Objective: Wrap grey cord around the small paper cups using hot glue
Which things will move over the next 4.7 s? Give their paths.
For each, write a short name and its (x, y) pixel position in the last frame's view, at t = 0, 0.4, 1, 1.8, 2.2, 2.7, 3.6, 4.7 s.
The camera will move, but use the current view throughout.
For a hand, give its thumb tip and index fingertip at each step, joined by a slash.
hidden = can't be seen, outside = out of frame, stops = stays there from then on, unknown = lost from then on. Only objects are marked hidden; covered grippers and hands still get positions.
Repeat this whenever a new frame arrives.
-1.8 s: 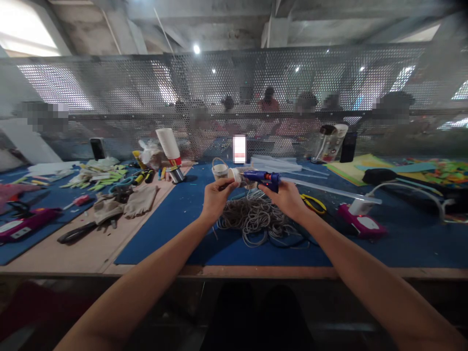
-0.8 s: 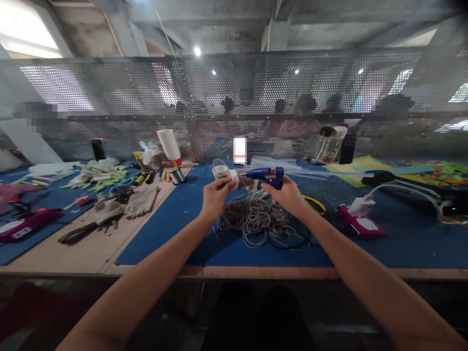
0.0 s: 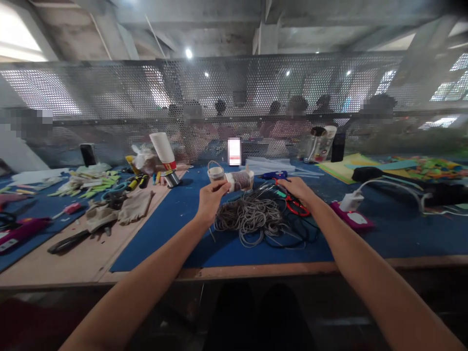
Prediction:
cord-wrapped white paper cup: (238, 180) (238, 181) (239, 182) (241, 180) (241, 181) (241, 180) (242, 180) (248, 189)
blue hot glue gun: (277, 176) (280, 180) (277, 184) (284, 186) (284, 186) (284, 186) (284, 186) hidden
left hand: (231, 184)/(230, 182) (233, 185)/(231, 183) (234, 185)/(233, 184) (235, 185)/(235, 184) (235, 185)/(234, 184) (235, 185)/(234, 183) (237, 187)/(236, 184) (244, 196)/(245, 195)
right hand: (278, 181)/(283, 189) (282, 183)/(288, 190) (282, 180)/(285, 178) (248, 194)/(254, 191) (247, 195)/(253, 190) (247, 196)/(250, 190) (248, 195)/(250, 196) (258, 185)/(256, 184)

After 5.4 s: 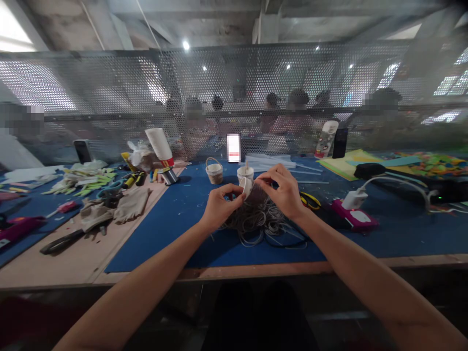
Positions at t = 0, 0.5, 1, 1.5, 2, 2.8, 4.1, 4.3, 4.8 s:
left hand: (244, 195)/(245, 195) (245, 195)/(245, 196) (245, 196)/(246, 197) (246, 197)/(246, 198) (246, 198)/(247, 199) (248, 197)/(247, 198) (238, 187)/(239, 188) (242, 190)/(242, 191) (242, 190)/(242, 190)
right hand: (259, 181)/(258, 180) (260, 180)/(258, 179) (259, 181)/(258, 180) (259, 181)/(258, 181) (259, 181)/(259, 182) (262, 177)/(260, 178) (260, 181)/(255, 168) (257, 185)/(253, 182) (258, 182)/(258, 182)

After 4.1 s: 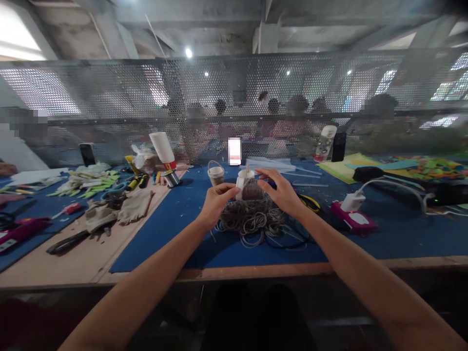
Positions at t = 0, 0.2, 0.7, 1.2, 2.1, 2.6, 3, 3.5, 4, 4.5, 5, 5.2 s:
cord-wrapped white paper cup: (250, 189) (251, 192) (251, 191) (248, 186) (238, 178) (238, 179) (237, 177) (235, 176) stops
blue hot glue gun: hidden hidden hidden hidden (278, 185) (280, 173) (272, 155) (262, 175) (255, 183) stops
left hand: (240, 189)/(240, 190) (243, 192)/(243, 193) (244, 192)/(243, 192) (240, 189)/(240, 190) (231, 183)/(230, 181) stops
right hand: (261, 183)/(255, 171) (258, 187)/(254, 184) (259, 184)/(259, 184) (261, 182)/(259, 180) (286, 185)/(293, 183) (287, 178)/(291, 186) (271, 170)/(273, 166) (256, 186)/(254, 183) (252, 193)/(251, 186) stops

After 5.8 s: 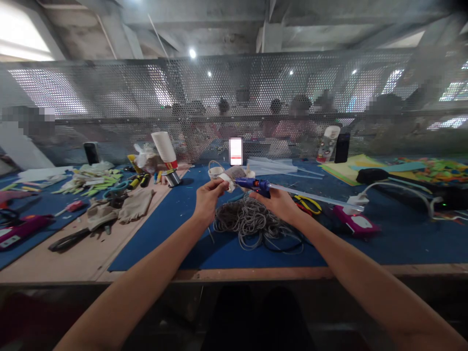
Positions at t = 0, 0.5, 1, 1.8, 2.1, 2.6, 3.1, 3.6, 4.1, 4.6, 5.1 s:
cord-wrapped white paper cup: (233, 177) (232, 177) (232, 177) (231, 177) (233, 178) (237, 180) (238, 181) (241, 183) (240, 180) (240, 180) (245, 186)
blue hot glue gun: (255, 184) (255, 185) (254, 185) (256, 184) (262, 176) (264, 171) (285, 171) (282, 186) (288, 188) stops
left hand: (230, 182)/(227, 182) (228, 181)/(226, 182) (227, 181)/(225, 182) (227, 181)/(225, 182) (230, 183)/(228, 183) (231, 184)/(230, 185) (233, 186)/(232, 186) (235, 187)/(234, 187) (234, 186)/(233, 184) (237, 187)/(236, 186) (243, 192)/(241, 191)
right hand: (252, 195)/(251, 185) (251, 195)/(250, 187) (251, 195)/(251, 187) (252, 194)/(254, 192) (258, 185)/(260, 185) (264, 179)/(266, 181) (286, 174)/(290, 183) (286, 186)/(293, 191) (251, 194)/(251, 190) (251, 195)/(250, 195) (254, 194)/(251, 194)

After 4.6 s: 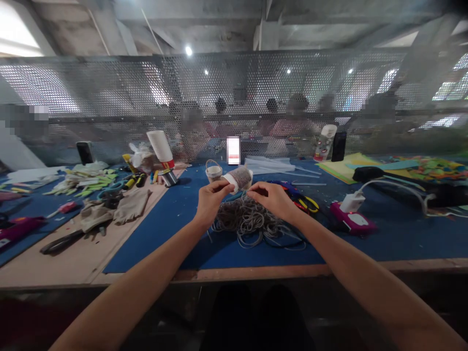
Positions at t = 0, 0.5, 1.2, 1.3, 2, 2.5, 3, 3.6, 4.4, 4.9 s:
cord-wrapped white paper cup: (238, 179) (243, 185) (249, 190) (249, 190) (250, 192) (251, 193) (253, 194) (255, 196) (247, 184) (245, 188)
left hand: (235, 186)/(233, 185) (240, 191)/(239, 190) (245, 197)/(243, 196) (244, 197)/(243, 196) (245, 198)/(244, 198) (246, 198)/(245, 199) (246, 200)/(246, 202) (248, 203)/(248, 204) (235, 187)/(236, 187) (231, 183)/(234, 185)
right hand: (249, 194)/(248, 195) (252, 193)/(249, 193) (254, 189)/(250, 189) (254, 189)/(251, 189) (255, 187)/(253, 187) (256, 187)/(254, 186) (257, 185)/(256, 185) (259, 183)/(258, 182) (255, 184)/(256, 173) (254, 186)/(254, 173)

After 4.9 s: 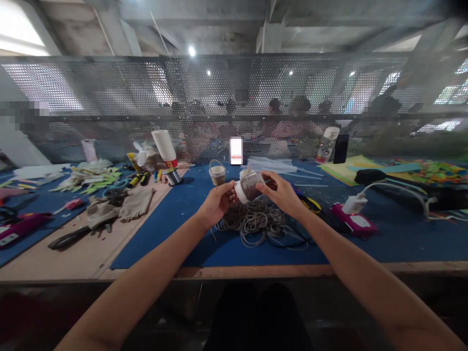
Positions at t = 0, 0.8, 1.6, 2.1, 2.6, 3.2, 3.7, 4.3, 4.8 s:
cord-wrapped white paper cup: (249, 188) (248, 189) (249, 186) (245, 179) (245, 179) (241, 178) (239, 176) stops
blue hot glue gun: hidden hidden hidden (278, 185) (282, 185) (279, 160) (271, 169) (261, 180) (261, 181)
right hand: (258, 186)/(258, 173) (260, 185)/(257, 175) (262, 185)/(257, 171) (285, 177)/(285, 178) (289, 187)/(295, 189) (282, 166)/(286, 167) (264, 179)/(262, 178) (257, 190)/(260, 194) (257, 190)/(257, 189)

